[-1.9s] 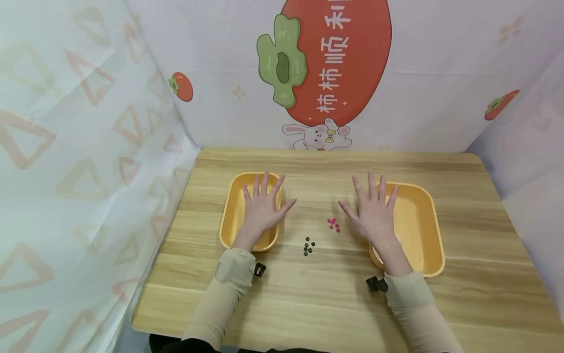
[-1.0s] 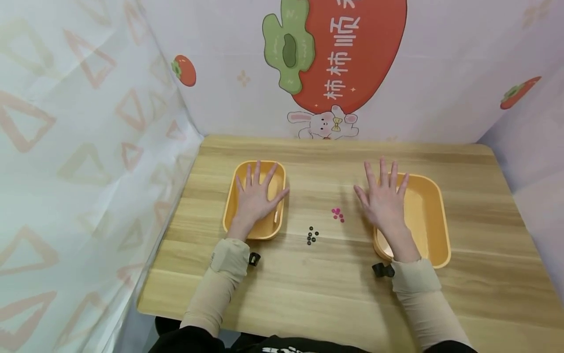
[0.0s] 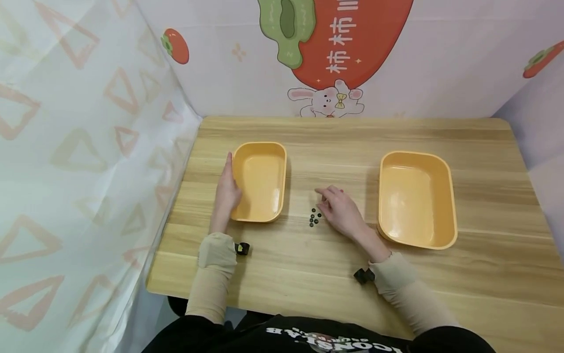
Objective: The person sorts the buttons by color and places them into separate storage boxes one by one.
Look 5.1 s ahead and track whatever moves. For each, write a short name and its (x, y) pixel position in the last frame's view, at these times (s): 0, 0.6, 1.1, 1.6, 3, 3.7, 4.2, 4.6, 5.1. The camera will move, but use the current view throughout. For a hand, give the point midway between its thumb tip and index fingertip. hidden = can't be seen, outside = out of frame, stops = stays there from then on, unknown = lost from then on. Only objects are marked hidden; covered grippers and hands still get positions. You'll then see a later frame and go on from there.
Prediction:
small black button: (314, 210) hidden hidden (306, 203) hidden (269, 185) stops
right hand: (317, 198) (312, 213) (312, 211) (305, 206) (258, 174) (292, 177) (308, 203) (312, 217) (311, 220)

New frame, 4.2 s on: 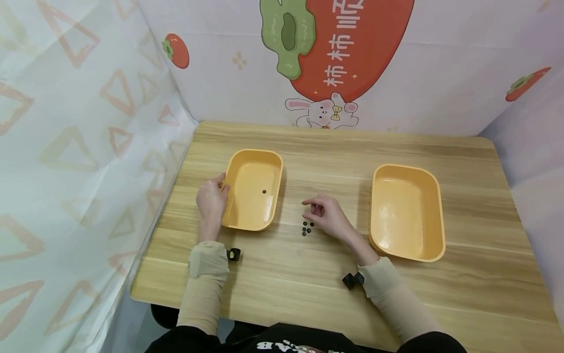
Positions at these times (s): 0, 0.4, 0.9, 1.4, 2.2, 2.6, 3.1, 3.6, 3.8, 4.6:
small black button: (305, 224) (305, 224) (305, 225) (308, 221) (310, 209) (296, 191) (270, 182) (264, 196) stops
right hand: (303, 211) (307, 225) (305, 228) (309, 223) (309, 211) (295, 192) (268, 183) (260, 182) (269, 181) (308, 211)

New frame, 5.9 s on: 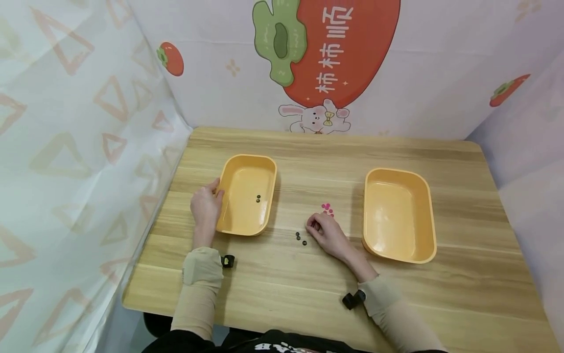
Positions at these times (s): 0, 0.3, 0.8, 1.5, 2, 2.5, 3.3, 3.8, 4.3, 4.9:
small black button: (307, 227) (307, 225) (306, 224) (291, 205) (277, 194) (263, 191) (266, 187) (250, 188) stops
right hand: (307, 229) (306, 227) (305, 227) (290, 207) (276, 196) (261, 192) (264, 189) (280, 195) (295, 230) (298, 233)

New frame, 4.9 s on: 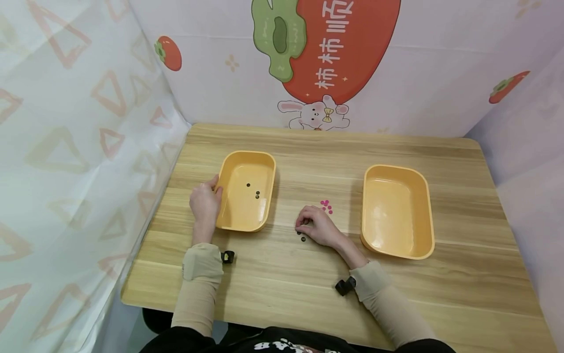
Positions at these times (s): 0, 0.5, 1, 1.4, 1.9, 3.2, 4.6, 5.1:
small black button: (297, 228) (297, 226) (298, 222) (302, 214) (299, 210) (270, 189) (262, 191) (262, 191)
right hand: (296, 230) (297, 230) (298, 225) (301, 216) (301, 212) (269, 189) (269, 182) (293, 207)

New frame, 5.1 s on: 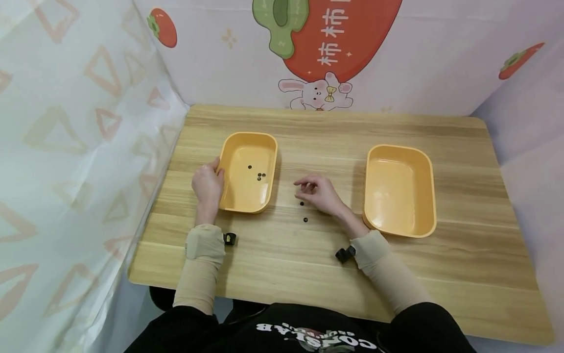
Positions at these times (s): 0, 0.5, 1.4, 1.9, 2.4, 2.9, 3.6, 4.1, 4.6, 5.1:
small black button: (302, 203) (302, 202) (303, 195) (300, 187) (286, 175) (263, 166) (269, 174) stops
right hand: (295, 191) (302, 203) (303, 195) (300, 189) (285, 176) (262, 167) (267, 165) (296, 186) (304, 214) (304, 220)

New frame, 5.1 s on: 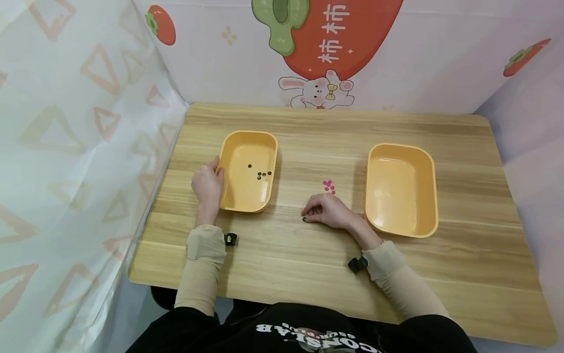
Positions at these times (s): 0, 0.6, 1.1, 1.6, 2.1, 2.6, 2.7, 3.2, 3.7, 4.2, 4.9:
small black button: (304, 219) (306, 211) (307, 203) (307, 194) (291, 180) (269, 172) (264, 171) (254, 164) (261, 183) stops
right hand: (304, 220) (306, 213) (307, 205) (305, 196) (289, 183) (266, 175) (262, 173) (251, 166) (261, 161) (317, 144) (433, 139)

